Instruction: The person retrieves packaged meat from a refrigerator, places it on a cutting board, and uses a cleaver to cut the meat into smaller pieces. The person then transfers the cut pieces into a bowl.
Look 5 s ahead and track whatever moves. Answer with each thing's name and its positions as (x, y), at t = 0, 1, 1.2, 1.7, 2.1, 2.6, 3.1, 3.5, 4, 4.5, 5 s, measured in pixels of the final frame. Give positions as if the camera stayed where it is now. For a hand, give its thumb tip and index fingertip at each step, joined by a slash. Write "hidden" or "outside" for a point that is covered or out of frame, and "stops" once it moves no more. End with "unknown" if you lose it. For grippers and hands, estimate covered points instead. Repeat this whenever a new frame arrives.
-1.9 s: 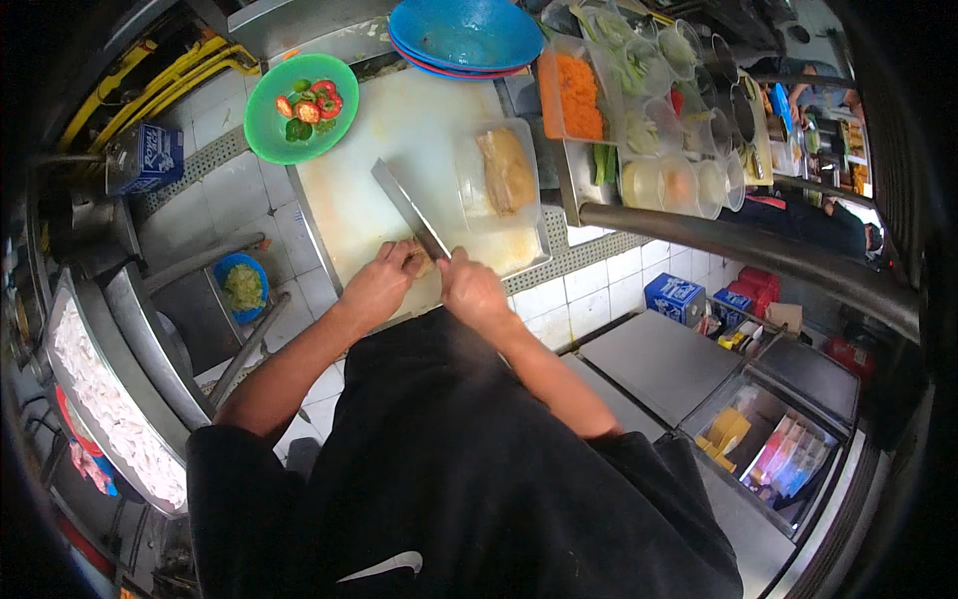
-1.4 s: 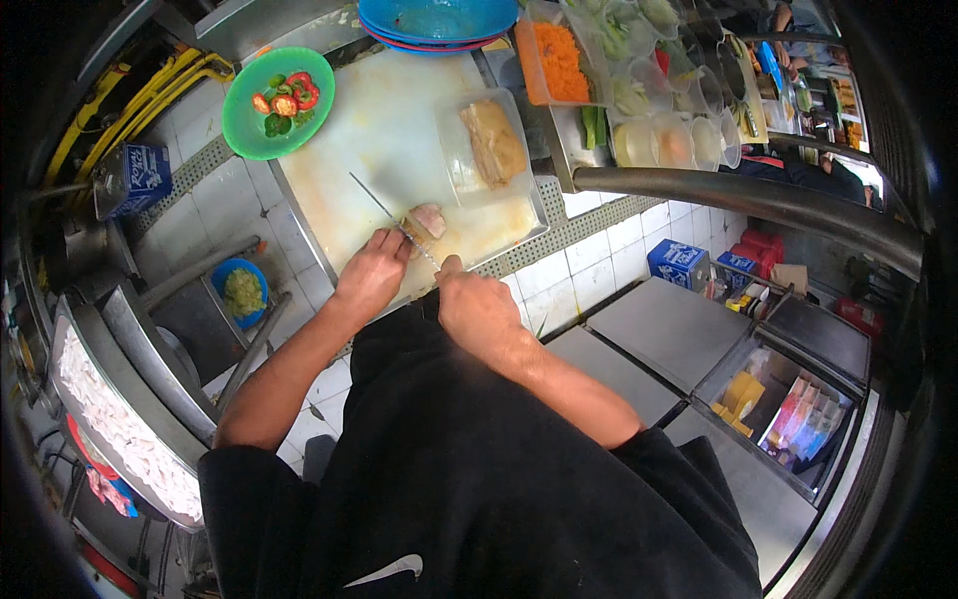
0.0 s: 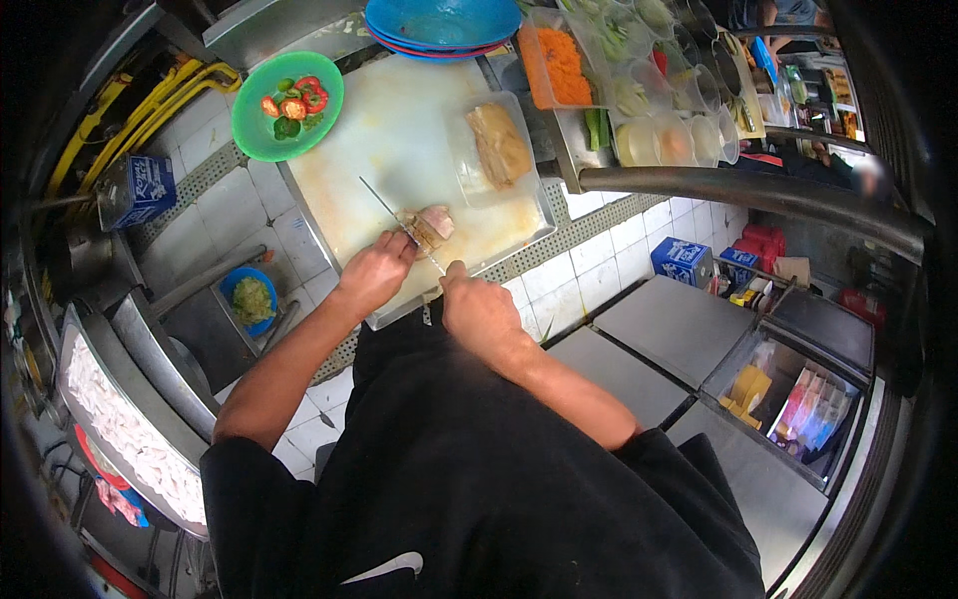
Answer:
steel cleaver: (403, 225) (404, 220) (400, 214) (416, 221) (433, 226) (456, 227) (489, 244) (543, 290) (464, 271) (465, 265) (439, 243)
left hand: (399, 264)/(406, 250) (393, 267)/(408, 252) (387, 264)/(399, 253) (391, 256)/(396, 248) (410, 244)/(405, 233) (411, 247)/(405, 228) (414, 240)/(443, 201) (405, 245)/(415, 215) unknown
right hand: (455, 288)/(460, 282) (437, 271)/(453, 272) (439, 265)/(457, 265) (457, 273)/(474, 276) (466, 274)/(482, 280) (477, 279)/(494, 286) (505, 295)/(520, 304) (535, 337)/(543, 347) (475, 298)/(485, 293) (474, 286)/(480, 277) (449, 268)/(457, 229)

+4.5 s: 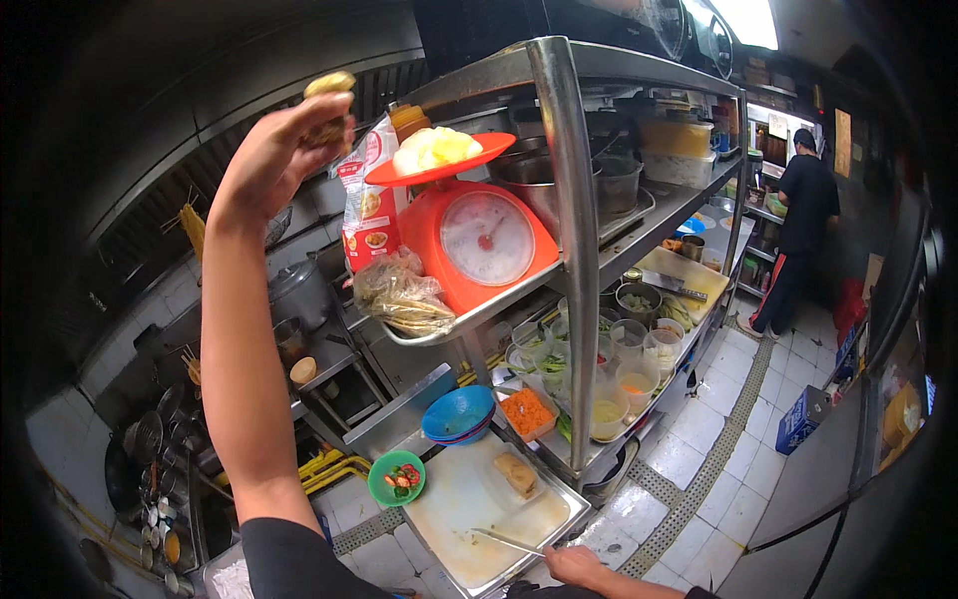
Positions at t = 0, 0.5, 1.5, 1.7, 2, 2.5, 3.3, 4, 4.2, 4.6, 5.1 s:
steel cleaver: (509, 541) (465, 519) (438, 525) (438, 525) (438, 525) (469, 520) (483, 523) (478, 526) (478, 524) (490, 529) (564, 541)
bunch of sliced roast pork: (326, 108) (282, 407) (388, 570) (389, 566) (398, 548) (267, 284) (433, 146) hidden hidden hidden hidden
white and yellow chicken piece: (436, 148) (436, 148) (427, 455) (428, 478) (449, 479) (456, 483) stops
left hand: (338, 101)/(350, 110) (294, 432)/(289, 412) (397, 573)/(397, 569) (398, 571)/(399, 567) (409, 553)/(408, 545) (284, 316)/(290, 286) (417, 71)/(390, 76) (350, 458)/(356, 459) (454, 549)/(450, 550) (456, 527)/(449, 521) (477, 490)/(477, 473)
right hand: (540, 561)/(549, 556) (498, 544)/(501, 524) (434, 421)/(416, 358) (441, 492)/(438, 463) (452, 496)/(457, 466) (489, 539)/(490, 526) (570, 544)/(572, 535) (565, 549)/(564, 539) (534, 557)/(531, 544) (541, 551)/(539, 540) (614, 583)/(618, 570)

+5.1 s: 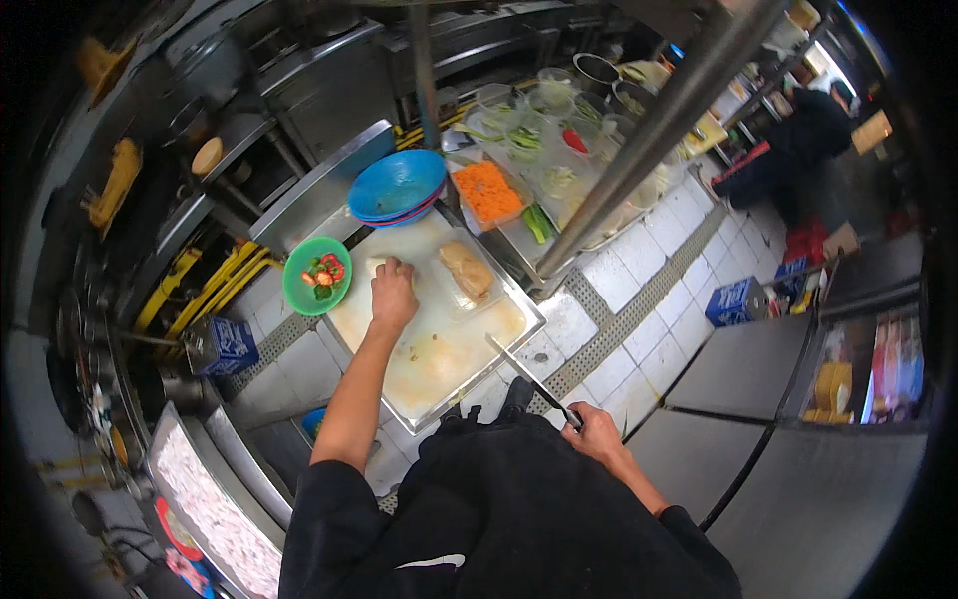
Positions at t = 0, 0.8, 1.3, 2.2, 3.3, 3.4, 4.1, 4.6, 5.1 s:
steel cleaver: (522, 371) (545, 361) (504, 332) (387, 320) (429, 359) (427, 357) (486, 315) (519, 356) (506, 359)
slab of roast pork belly: (465, 270) (453, 271) (408, 360) (413, 363) (408, 374) stops
thick slice of roast pork: hidden hidden hidden hidden hidden hidden (423, 347) (414, 322) hidden
left hand: (413, 288)/(414, 265) (454, 265)/(445, 264) (409, 362)/(408, 345) (408, 372)/(398, 368) (443, 314)/(438, 299) (443, 313)/(440, 300) (429, 382)/(391, 343) (421, 338)/(393, 312) unknown
right hand: (567, 427)/(570, 411) (566, 423)/(571, 409) (545, 393)/(552, 385) (452, 360)/(456, 358) (466, 378)/(478, 377) (468, 378)/(480, 377) (531, 368)/(540, 370) (540, 396)/(549, 399) (537, 393)/(544, 393)

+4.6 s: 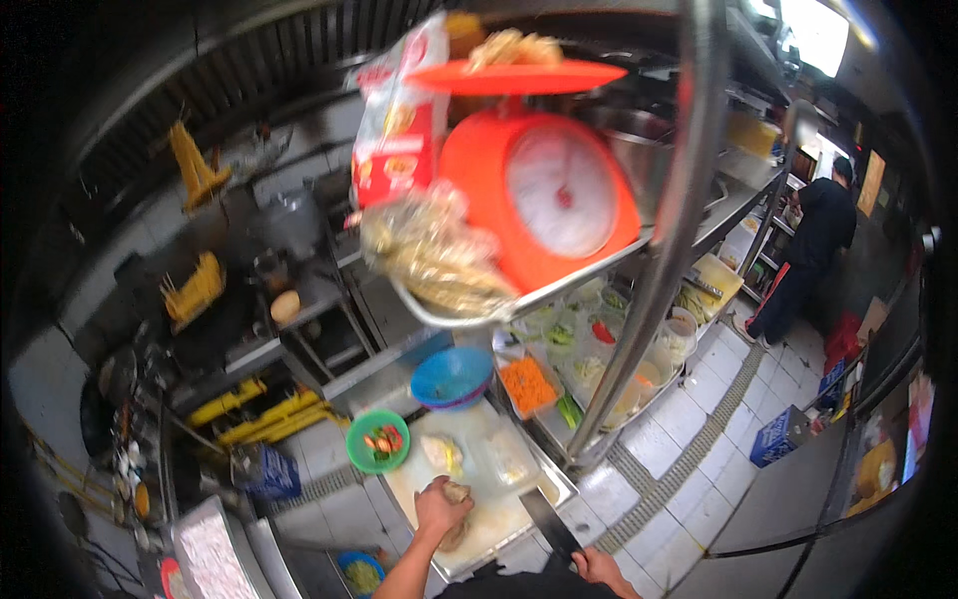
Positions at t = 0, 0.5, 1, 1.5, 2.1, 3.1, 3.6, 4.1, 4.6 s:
thick slice of roast pork: (457, 491) outside (425, 44) (427, 54) stops
left hand: (462, 505)/(439, 481) outside (431, 46)/(399, 14) outside outside unknown

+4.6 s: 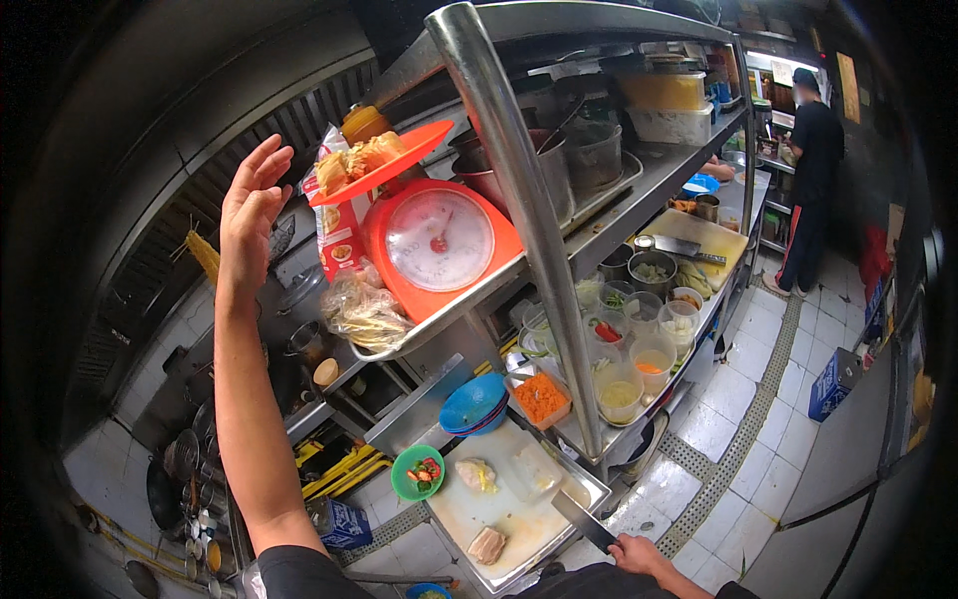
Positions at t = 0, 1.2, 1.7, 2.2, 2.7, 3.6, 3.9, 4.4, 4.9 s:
steel cleaver: (582, 521) (484, 521) (448, 513) (482, 525) (501, 530) (547, 497) (573, 509) stops
pale slice of roast pork: hidden hidden hidden hidden hidden (520, 515) (516, 515) (306, 127) (402, 106)
left hand: (275, 189)/(278, 138) (495, 547)/(488, 540) (496, 541)/(491, 538) (500, 549)/(495, 544) (514, 492)/(510, 477) (511, 526)/(514, 512) (512, 523)/(509, 513) (322, 154)/(313, 132) (409, 109)/(375, 139)
right hand: (609, 550)/(619, 548) (545, 540)/(558, 538) (517, 529)/(526, 529) (539, 538)/(551, 535) (540, 537)/(550, 535) (590, 533)/(602, 533) (598, 544)/(611, 545) stops

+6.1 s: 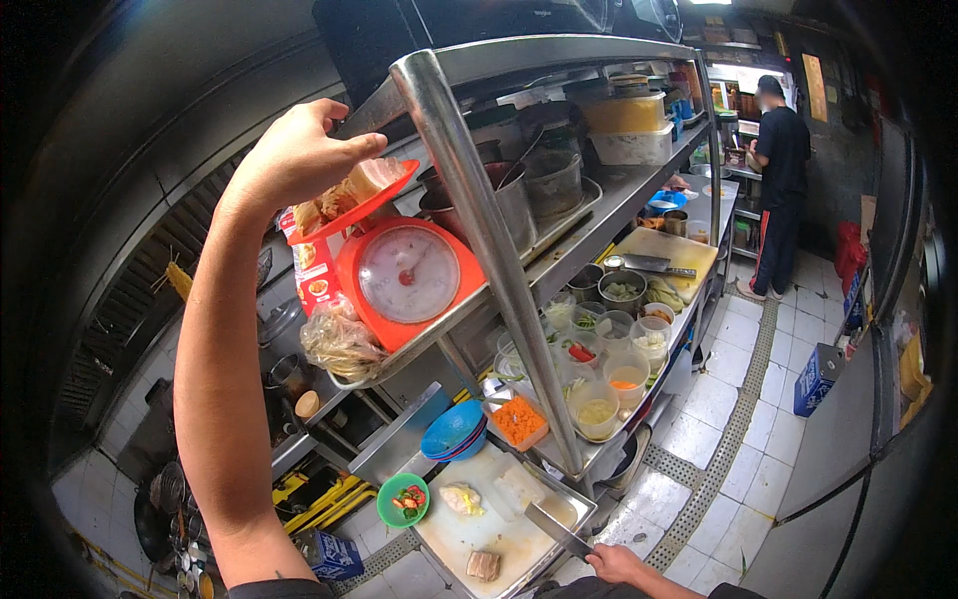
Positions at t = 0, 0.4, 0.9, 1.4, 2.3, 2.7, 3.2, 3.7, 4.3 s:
steel cleaver: (558, 530) (551, 534) (591, 533) (513, 553) (494, 561) hidden hidden hidden hidden
slab of roast pork belly: (482, 565) (482, 565) (482, 565) (478, 507) (521, 514) (707, 488) (810, 383) (900, 382) hidden
clear rectangular plastic container: (519, 490) (519, 490) (519, 490) (519, 490) (535, 514) (713, 487) (814, 389) (912, 387) hidden
left hand: (377, 143)/(333, 114) (295, 102)/(258, 82) (497, 573)/(460, 544) (493, 517)/(471, 488) (509, 520)/(510, 498) (678, 489)/(688, 475) (803, 371)/(805, 375) (900, 352)/(906, 377) unknown
right hand: (586, 559)/(596, 559) (583, 560)/(593, 560) (627, 562)/(642, 563) (559, 569)/(561, 559) (565, 520)/(575, 537) (754, 486)/(752, 507) unknown

